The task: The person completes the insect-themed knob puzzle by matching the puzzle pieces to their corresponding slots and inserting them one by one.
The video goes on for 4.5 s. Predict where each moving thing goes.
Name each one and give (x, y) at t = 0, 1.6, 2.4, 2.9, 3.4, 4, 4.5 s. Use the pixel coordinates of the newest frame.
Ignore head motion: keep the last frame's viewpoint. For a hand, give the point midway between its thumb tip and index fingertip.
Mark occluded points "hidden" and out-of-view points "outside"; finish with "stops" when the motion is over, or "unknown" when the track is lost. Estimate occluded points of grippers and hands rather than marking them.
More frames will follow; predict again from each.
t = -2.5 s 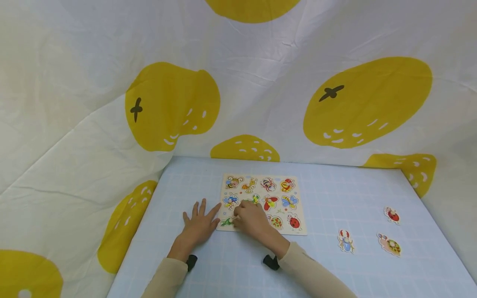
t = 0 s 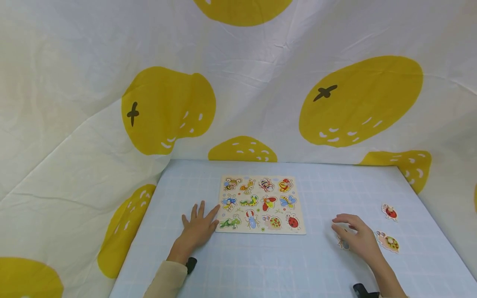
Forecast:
blue and red stag beetle puzzle piece: (343, 242) (344, 238) (335, 233) (318, 223) (301, 218) (280, 213) (267, 211)
right hand: (334, 224) (346, 242) (336, 235) (320, 224) (303, 220) (280, 215) (267, 215)

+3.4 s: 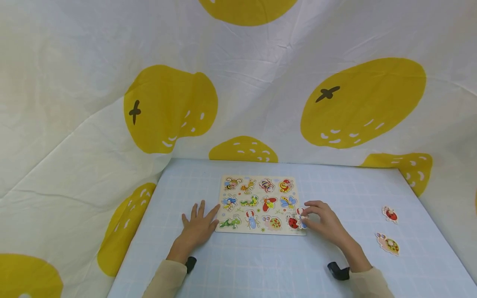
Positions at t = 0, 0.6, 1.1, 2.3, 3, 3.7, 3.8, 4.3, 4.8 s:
blue and red stag beetle puzzle piece: (302, 219) (281, 214) (267, 212) (252, 220) stops
right hand: (303, 221) (281, 216) (267, 216) (250, 223) (249, 222) (249, 222) (250, 221) (257, 218) (267, 215)

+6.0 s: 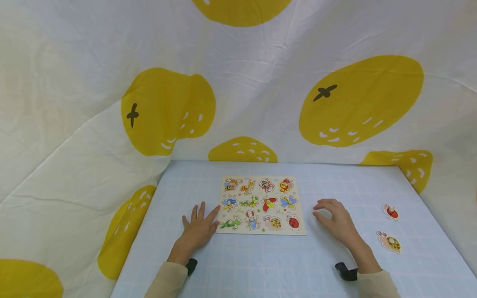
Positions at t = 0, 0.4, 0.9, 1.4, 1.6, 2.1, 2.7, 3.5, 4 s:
pink and yellow snail puzzle piece: (389, 243) (389, 243) (389, 243) (389, 243) (389, 243) (390, 242) (389, 242) (365, 229) (345, 222)
right hand: (316, 214) (343, 221) (370, 230) (384, 236) (389, 240) (394, 246) (394, 248) (368, 230) (348, 223)

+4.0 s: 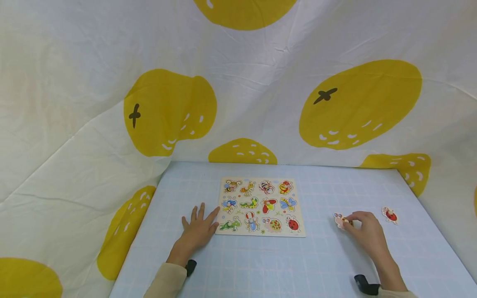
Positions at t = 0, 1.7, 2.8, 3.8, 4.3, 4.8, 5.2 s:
pink and yellow snail puzzle piece: (345, 223) (287, 218) (273, 224) stops
right hand: (347, 225) (286, 219) (274, 227) stops

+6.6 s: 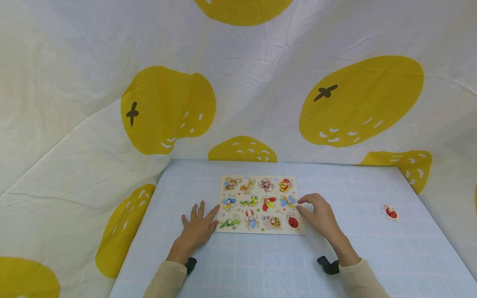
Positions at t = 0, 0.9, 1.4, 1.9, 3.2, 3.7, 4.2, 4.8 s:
right hand: (299, 207) (336, 200) (357, 200) (376, 201) (402, 209) (397, 211) stops

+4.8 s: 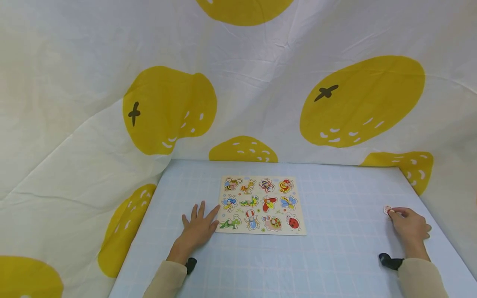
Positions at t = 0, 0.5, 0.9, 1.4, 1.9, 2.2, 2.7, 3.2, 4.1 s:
red ladybug puzzle piece: (391, 213) (391, 213) (388, 212) (373, 208) (354, 204) (344, 204) (328, 206) (312, 211) (295, 219)
right hand: (398, 214) (397, 215) (395, 213) (380, 207) (358, 204) (347, 204) (331, 207) (313, 212) (295, 221)

